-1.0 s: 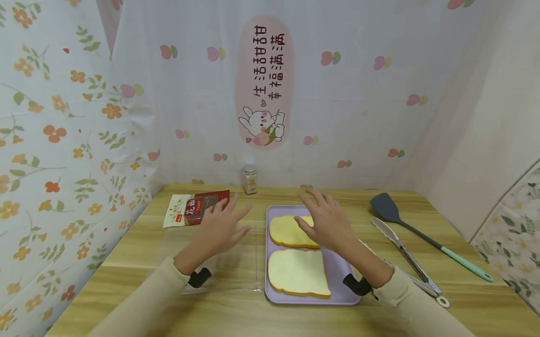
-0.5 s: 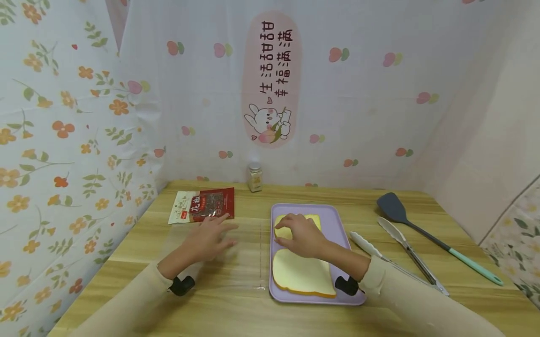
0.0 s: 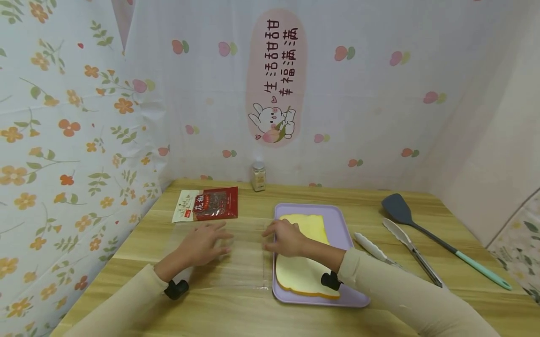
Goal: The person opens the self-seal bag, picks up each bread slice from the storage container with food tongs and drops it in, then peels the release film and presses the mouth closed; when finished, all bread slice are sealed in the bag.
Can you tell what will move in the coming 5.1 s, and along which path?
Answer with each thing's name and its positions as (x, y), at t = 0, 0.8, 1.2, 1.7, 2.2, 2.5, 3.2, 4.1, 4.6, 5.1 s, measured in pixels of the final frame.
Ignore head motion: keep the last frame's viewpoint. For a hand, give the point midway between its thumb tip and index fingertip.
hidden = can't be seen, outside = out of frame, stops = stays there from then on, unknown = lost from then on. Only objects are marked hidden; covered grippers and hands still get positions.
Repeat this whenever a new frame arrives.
left hand: (234, 245) (231, 252) (230, 250) (226, 244) (224, 239) (223, 238) stops
right hand: (265, 245) (261, 256) (261, 256) (261, 257) (260, 260) (256, 259) (256, 259) (303, 248) (360, 246) (398, 251)

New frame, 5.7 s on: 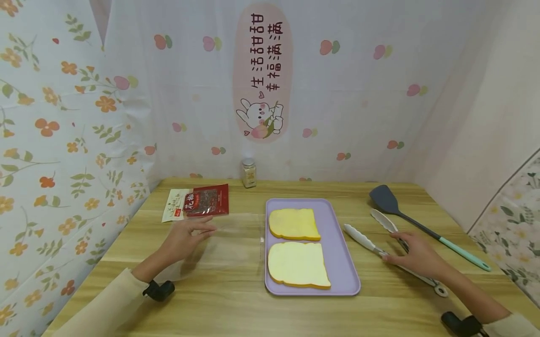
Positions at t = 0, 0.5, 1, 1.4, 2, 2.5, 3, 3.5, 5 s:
white-tipped metal food tongs: (397, 252) (395, 251) (393, 244) (384, 259) (381, 267) (371, 263) (371, 264) (371, 263) (366, 260)
right hand: (391, 247) (388, 248) (386, 242) (372, 258) (368, 268) (358, 264) (357, 265) (358, 265) (354, 261)

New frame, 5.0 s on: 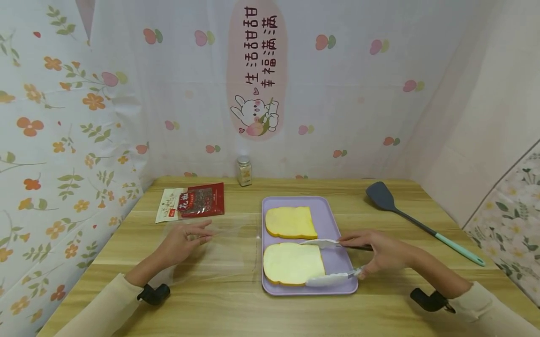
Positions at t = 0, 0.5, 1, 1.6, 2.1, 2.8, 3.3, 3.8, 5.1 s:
white-tipped metal food tongs: (364, 259) (357, 248) (333, 241) (321, 236) (311, 236) (299, 236) (292, 237) (289, 236) (287, 239)
pale white bread slice: (293, 263) (287, 248) (265, 244) (254, 240) (246, 242) (232, 244) (227, 246) stops
right hand: (352, 260) (347, 249) (321, 241) (308, 238) (299, 238) (285, 239) (279, 239) stops

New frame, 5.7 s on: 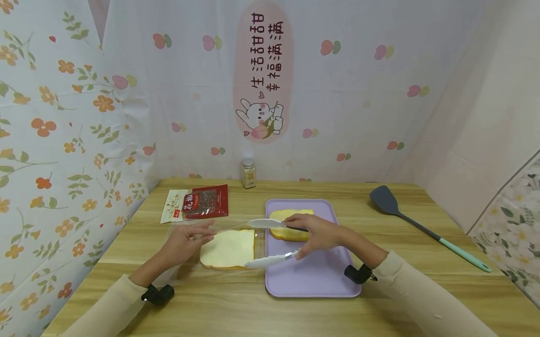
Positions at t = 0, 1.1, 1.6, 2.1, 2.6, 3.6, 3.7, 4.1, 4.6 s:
white-tipped metal food tongs: (302, 242) (334, 228) (337, 221) (341, 218) stops
right hand: (292, 241) (325, 228) (329, 222) (332, 220) stops

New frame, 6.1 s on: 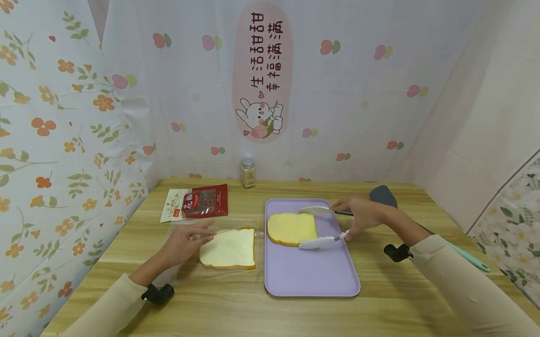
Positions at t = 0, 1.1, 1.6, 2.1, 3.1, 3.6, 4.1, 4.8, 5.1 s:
white-tipped metal food tongs: (348, 224) (350, 230) (352, 234) (343, 237) (321, 240) (311, 240) (301, 239) (291, 240) (291, 240)
yellow bread slice: (291, 228) (291, 228) (291, 234) (278, 237) (256, 242) (247, 243) (237, 243) (229, 244) (229, 244)
right hand: (341, 226) (342, 229) (345, 234) (334, 238) (311, 242) (301, 241) (291, 242) (282, 242) (282, 242)

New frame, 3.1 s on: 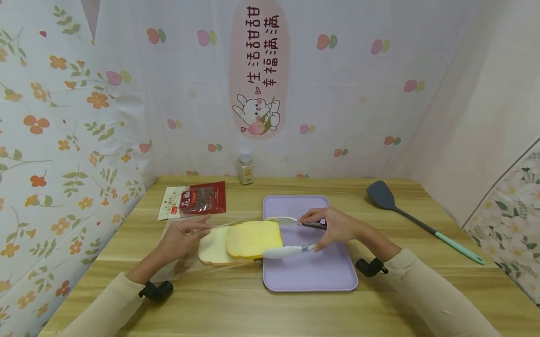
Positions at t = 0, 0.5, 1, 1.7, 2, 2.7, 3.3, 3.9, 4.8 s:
white-tipped metal food tongs: (319, 236) (309, 236) (299, 236) (289, 236) (290, 236) (291, 238) (300, 240) (338, 244) (402, 249)
yellow bread slice: (254, 239) (245, 240) (236, 240) (228, 241) stops
right hand: (309, 238) (299, 237) (289, 238) (280, 238) (280, 238) (282, 239) (291, 240) (328, 242) (392, 246)

